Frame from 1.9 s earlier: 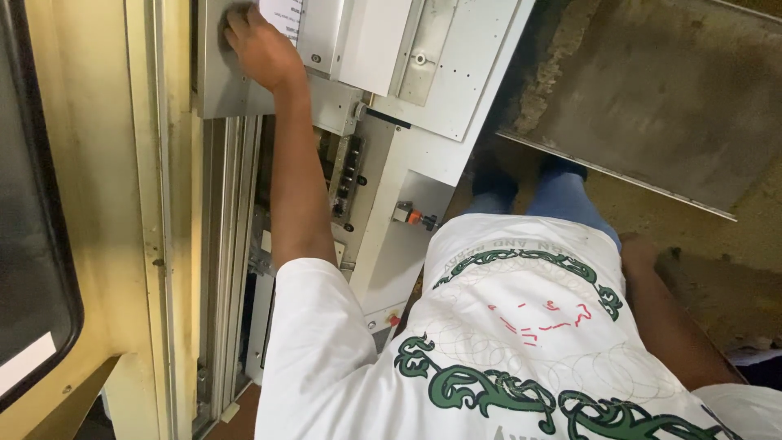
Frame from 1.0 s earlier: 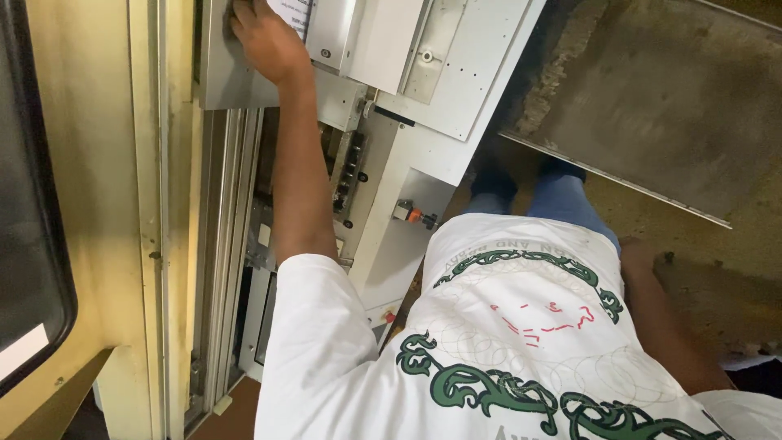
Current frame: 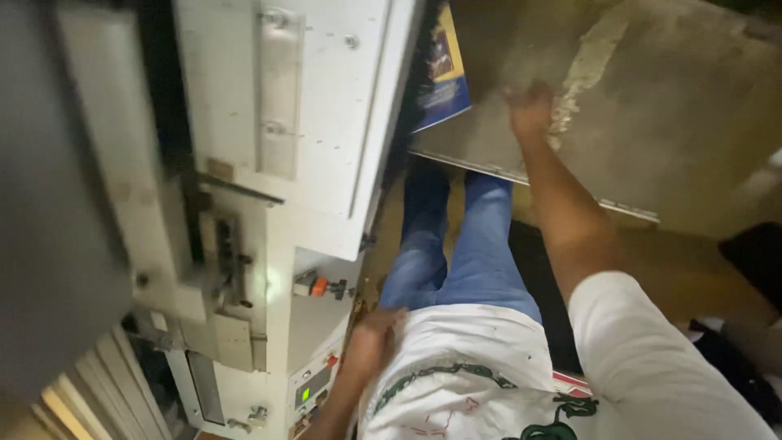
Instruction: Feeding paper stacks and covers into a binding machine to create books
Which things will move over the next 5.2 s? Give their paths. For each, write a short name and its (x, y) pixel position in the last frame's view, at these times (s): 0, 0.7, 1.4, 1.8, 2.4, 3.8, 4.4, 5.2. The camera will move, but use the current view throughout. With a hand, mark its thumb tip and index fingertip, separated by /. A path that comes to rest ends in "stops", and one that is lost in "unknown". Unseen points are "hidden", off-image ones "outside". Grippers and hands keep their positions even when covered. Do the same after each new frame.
book with blue and yellow cover: (442, 71) (508, 105) (733, 324) outside hidden hidden hidden hidden
blue and yellow cover sheet with white back: hidden hidden outside outside outside (572, 419) (495, 343) hidden
left hand: (392, 332)/(406, 313) (426, 317)/(426, 296) (492, 287)/(518, 278) (480, 236)/(493, 220) (482, 215)/(496, 195) (515, 413)/(520, 397) (418, 299)/(412, 274) (276, 189)/(235, 182)
right hand: (504, 90)/(537, 80) (534, 115)/(543, 114) (735, 356)/(748, 362) outside outside outside (572, 319)/(614, 310) unknown

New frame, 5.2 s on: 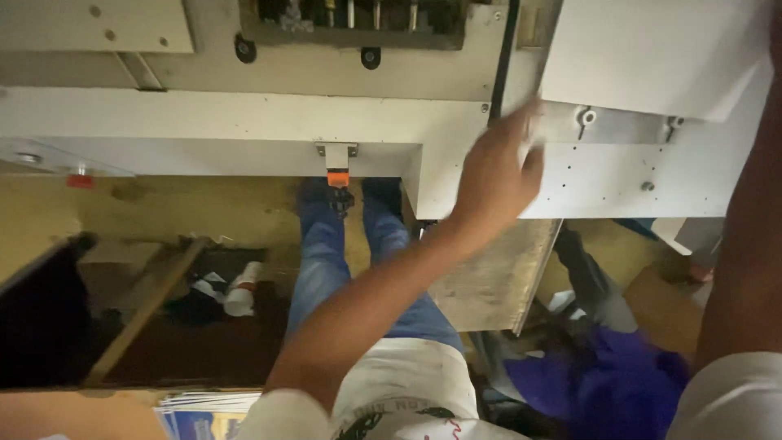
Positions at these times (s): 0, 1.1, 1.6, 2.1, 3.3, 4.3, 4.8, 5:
blue and yellow cover sheet with white back: hidden hidden hidden (676, 15) hidden hidden (585, 71) (585, 71)
left hand: (536, 151)/(541, 94) (448, 288)/(460, 273) (447, 285)/(459, 268) (442, 290)/(454, 271) (34, 377)/(16, 358) outside outside outside

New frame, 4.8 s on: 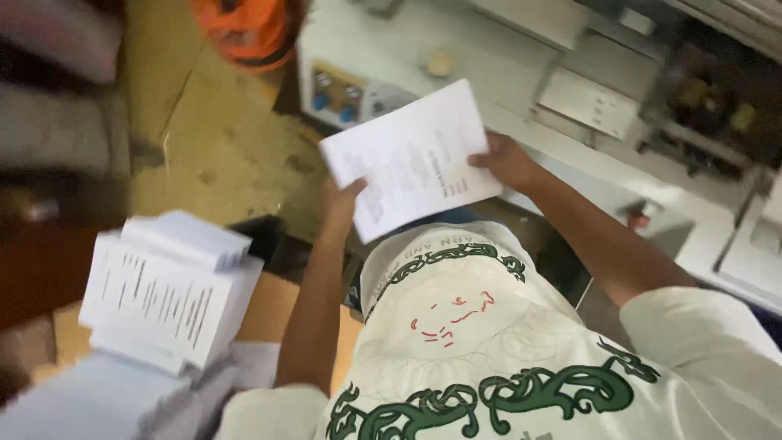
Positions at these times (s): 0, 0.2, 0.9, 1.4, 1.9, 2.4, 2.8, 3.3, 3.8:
block of printed white pages: (412, 160) (529, 104) (576, 129) (554, 126) outside outside outside outside (687, 26)
left hand: (381, 179)/(356, 167) (469, 109)/(457, 88) (522, 113)/(519, 93) (489, 115)/(495, 97) outside outside (365, 129)/(384, 115) (397, 149)/(401, 143) (413, 205)/(433, 203)
right hand: (457, 166)/(460, 144) (571, 141)/(585, 133) (591, 156)/(620, 148) (614, 149)/(616, 148) (703, 14)/(698, 26) (601, 6)/(599, 10) (547, 6)/outside (608, 17)/(600, 7) (744, 115)/(750, 109)

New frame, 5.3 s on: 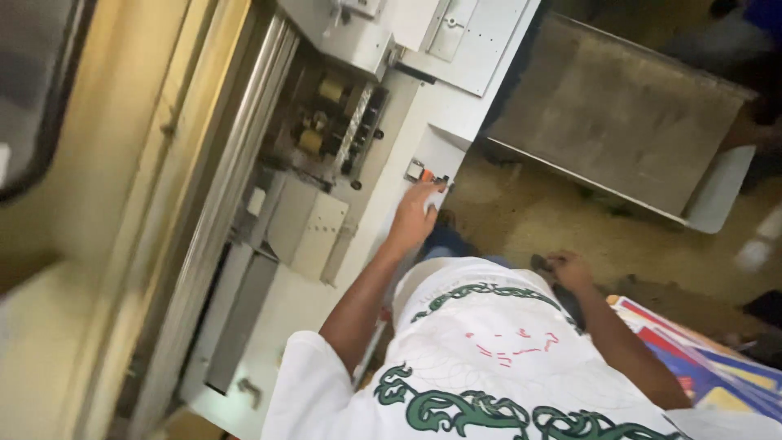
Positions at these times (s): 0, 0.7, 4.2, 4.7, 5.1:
blue and yellow cover sheet with white back: (721, 385) hidden hidden (628, 342) (779, 310)
left hand: (433, 206)/(444, 185) outside outside (451, 16)/outside (612, 281)/(628, 290)
right hand: (555, 257)/(550, 254) (581, 242)/(578, 238) unknown

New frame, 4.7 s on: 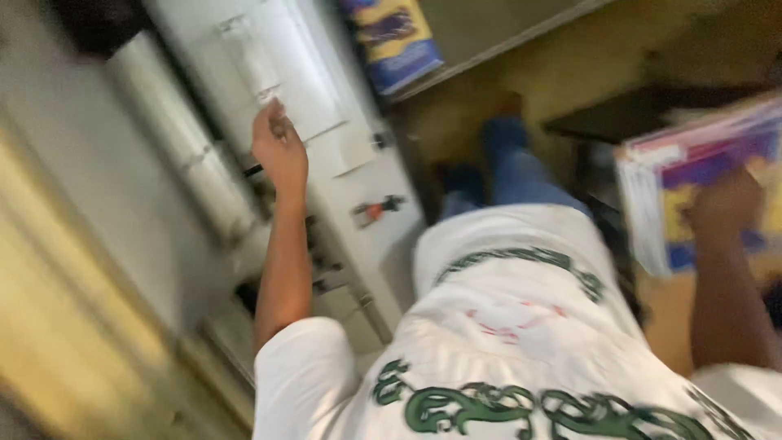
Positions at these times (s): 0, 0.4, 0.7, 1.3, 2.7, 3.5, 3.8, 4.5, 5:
blue and yellow cover sheet with white back: (715, 189) outside outside (559, 115) hidden outside (245, 120) stops
left hand: (285, 125)/(279, 104) (636, 205)/(663, 184) (685, 162)/(688, 139) (471, 204)/(480, 195) (398, 107)/(371, 102) (465, 115)/(431, 106) (482, 130)/(445, 123) (530, 226)/(510, 232) outside
right hand: (715, 169)/(717, 165) outside outside (589, 75)/(595, 43) unknown

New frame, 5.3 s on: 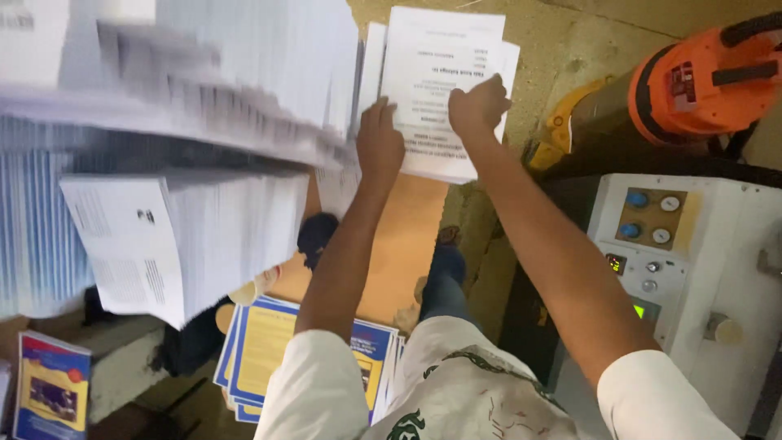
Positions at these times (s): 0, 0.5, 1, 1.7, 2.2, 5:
block of printed white pages: (440, 92) (458, 100) (636, 347) outside outside hidden
left hand: (384, 130)/(393, 105) (400, 175)/(361, 164) (585, 321)/(585, 292) (701, 397)/(729, 397) (706, 411)/(722, 404) outside
right hand: (463, 88)/(502, 77) (477, 106)/(489, 101) (680, 423)/(670, 399) outside outside unknown

